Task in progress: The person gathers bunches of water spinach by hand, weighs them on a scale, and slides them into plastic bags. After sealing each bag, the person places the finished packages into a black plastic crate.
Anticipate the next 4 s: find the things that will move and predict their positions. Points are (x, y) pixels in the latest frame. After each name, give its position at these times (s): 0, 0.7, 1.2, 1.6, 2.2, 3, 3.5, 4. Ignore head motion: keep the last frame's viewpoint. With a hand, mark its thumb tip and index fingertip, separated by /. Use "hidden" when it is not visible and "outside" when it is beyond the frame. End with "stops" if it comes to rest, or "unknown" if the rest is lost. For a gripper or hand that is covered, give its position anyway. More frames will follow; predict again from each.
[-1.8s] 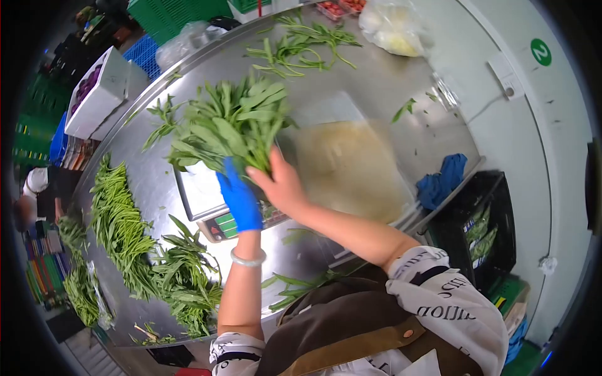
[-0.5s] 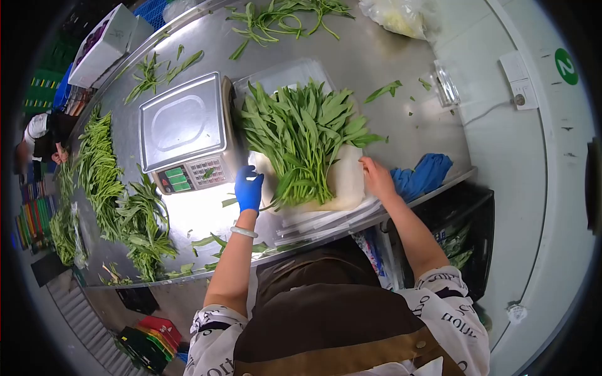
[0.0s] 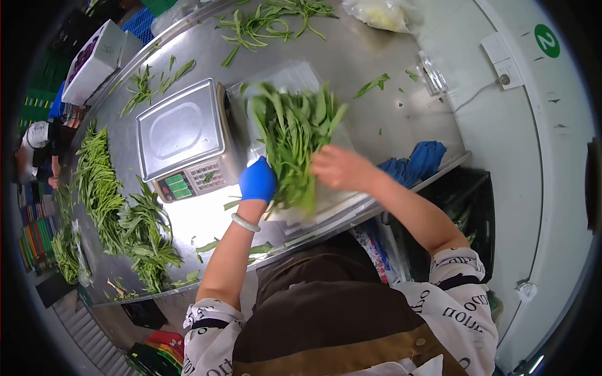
bunch of water spinach: (293, 146) (315, 177) (308, 182) (316, 234) (369, 248) (349, 243) (347, 236) (328, 203)
translucent beige plastic sheet: (309, 174) (303, 197) (297, 190) (311, 235) (365, 248) (347, 244) (345, 235) (323, 201)
clear plastic bag with label: (292, 108) (292, 108) (292, 108) (292, 108) (292, 108) (302, 144) (306, 159) (308, 151)
left hand: (266, 168)/(263, 161) (284, 226)/(271, 189) (267, 227)/(252, 201) (258, 225)/(261, 213) (304, 184)/(306, 177) (299, 187)/(299, 187) (345, 193)/(346, 189) (310, 162)/(277, 139)
right hand: (326, 176)/(325, 173) (286, 221)/(285, 215) (289, 215)/(262, 189) (310, 249)/(294, 212) (378, 245)/(380, 220) (354, 236)/(351, 221) (351, 204)/(342, 207) (343, 170)/(340, 163)

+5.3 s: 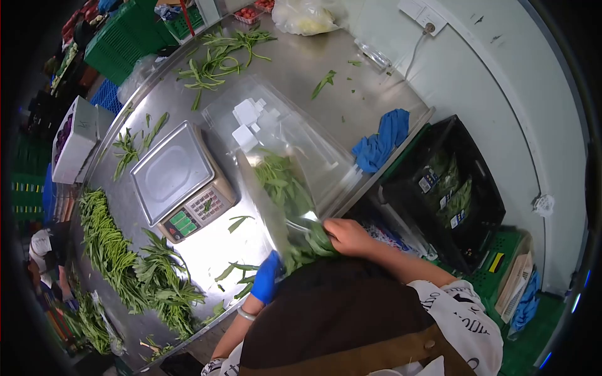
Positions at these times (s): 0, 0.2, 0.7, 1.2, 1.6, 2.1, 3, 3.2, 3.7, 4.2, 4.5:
bunch of water spinach: (287, 207) (274, 224) (279, 238) (248, 272) (249, 277) (264, 289) (317, 251) (321, 257) (311, 244) (314, 250) (312, 254)
translucent beige plastic sheet: (280, 207) (274, 205) (294, 203) (402, 93) (323, 108) (304, 123) stops
clear plastic bag with label: (282, 202) (275, 222) (280, 238) (261, 271) (257, 277) (276, 285) (320, 254) (323, 261) (315, 251) (316, 254) (310, 251)
left hand: (275, 256)/(283, 255) (237, 250)/(248, 249) (244, 251)/(265, 260) (236, 265)/(265, 278) (239, 276)/(265, 287) (260, 302)/(272, 299) (305, 296)/(309, 292) (313, 301)/(316, 296) (306, 300)/(310, 294) (305, 295)/(310, 285) (283, 279)/(291, 278)
right hand: (326, 237)/(328, 232) (323, 215)/(323, 208) (325, 216)/(335, 204) unknown

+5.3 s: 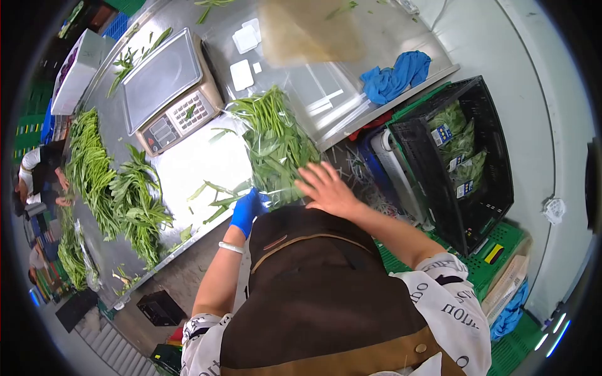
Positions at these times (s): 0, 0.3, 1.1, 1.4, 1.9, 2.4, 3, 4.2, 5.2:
bunch of water spinach: (277, 146) (273, 141) (500, 138) (498, 157) (491, 206) (484, 202) (496, 202) hidden hidden
clear plastic bag with label: (277, 146) (273, 144) (500, 138) (498, 157) (491, 206) (484, 202) (496, 202) hidden hidden
bunch of water spinach: (138, 202) (138, 202) (138, 202) (138, 202) (138, 202) (138, 202) (138, 202) (128, 209) (106, 204)
left hand: (258, 190)/(264, 197) (246, 181)/(251, 191) (364, 135)/(363, 118) (434, 144)/(426, 131) (414, 155)/(411, 147) (383, 172)/(381, 163) (291, 215)/(289, 208) (144, 187)/(144, 190) (113, 192)/(115, 183)
right hand: (310, 201)/(299, 181) (305, 184)/(290, 172) (486, 110)/(470, 89) (452, 164)/(452, 144) (483, 213)/(483, 210) (458, 202)/(477, 196) (424, 147)/(423, 135) (139, 171)/(141, 167) (123, 194)/(118, 186)

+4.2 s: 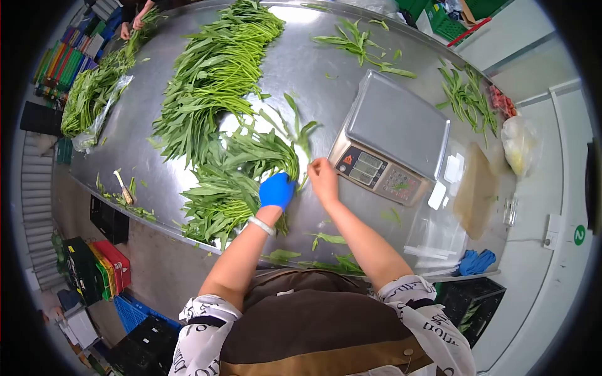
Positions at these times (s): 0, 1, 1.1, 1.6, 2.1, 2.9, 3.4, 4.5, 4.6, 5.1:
bunch of water spinach: (245, 174) (251, 159) (250, 160) (246, 168) (244, 166) (245, 167) (244, 167) (250, 165) (249, 164) (211, 163)
left hand: (295, 183)/(287, 182) (292, 172)/(296, 161) (291, 174)/(292, 162) (294, 186)/(294, 186) (290, 180)/(289, 172) (292, 178)/(289, 169) (289, 179)/(286, 170) (292, 179)/(285, 171) (291, 179)/(286, 171) (225, 169)/(225, 153)
right hand: (310, 166)/(314, 165) (301, 189)/(303, 174) (301, 182)/(301, 173) (278, 178)/(275, 166) (289, 165)/(287, 162) (279, 172)/(286, 154) (284, 165)/(280, 151) (293, 162)/(290, 158) (293, 158)/(292, 156) (328, 247)/(325, 251)

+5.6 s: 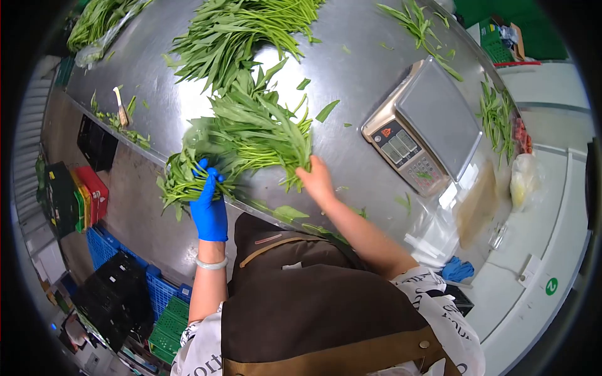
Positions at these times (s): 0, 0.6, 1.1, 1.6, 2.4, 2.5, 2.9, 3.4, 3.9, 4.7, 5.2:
bunch of water spinach: (202, 167) (219, 185) (237, 153) (240, 154) (233, 151) (224, 153) (187, 145) (267, 110) (469, 92) (448, 107) (445, 112)
left hand: (208, 177)/(201, 161) (252, 192)/(245, 184) (272, 162)/(276, 156) (263, 169)/(266, 162) (221, 181)/(231, 160) (202, 190)/(214, 165) (172, 214)/(188, 171) (286, 161)/(280, 135) (478, 140)/(473, 130) (466, 105)/(455, 102) (454, 114)/(446, 113)
right hand: (296, 167)/(308, 160) (301, 135)/(308, 126) (277, 171)/(269, 148) (287, 138)/(274, 131) (299, 137)/(290, 131) (288, 152)/(279, 148) (383, 45)/(385, 41) (298, 160)/(307, 129) (477, 133)/(476, 130) (475, 128)/(475, 125) (470, 144)/(466, 144)

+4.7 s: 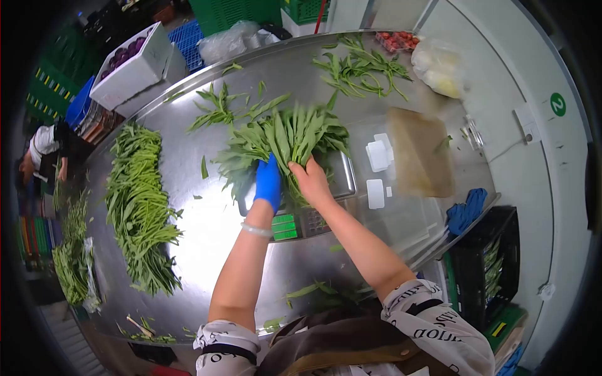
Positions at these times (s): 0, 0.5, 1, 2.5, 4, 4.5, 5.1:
translucent beige plastic sheet: (420, 153) (420, 153) (420, 153) (421, 153) (395, 178) (395, 178) hidden
left hand: (272, 151)/(274, 150) (272, 171)/(276, 169) (269, 181)/(263, 167) (293, 265)/(288, 257) (252, 295)/(253, 288) (175, 246)/(171, 241) (158, 245)/(158, 240)
right hand: (292, 164)/(298, 151) (308, 177)/(317, 167) (303, 165)/(309, 158) (401, 182)/(404, 177) (313, 305)/(307, 302) (204, 253)/(196, 245) (191, 187)/(182, 183)

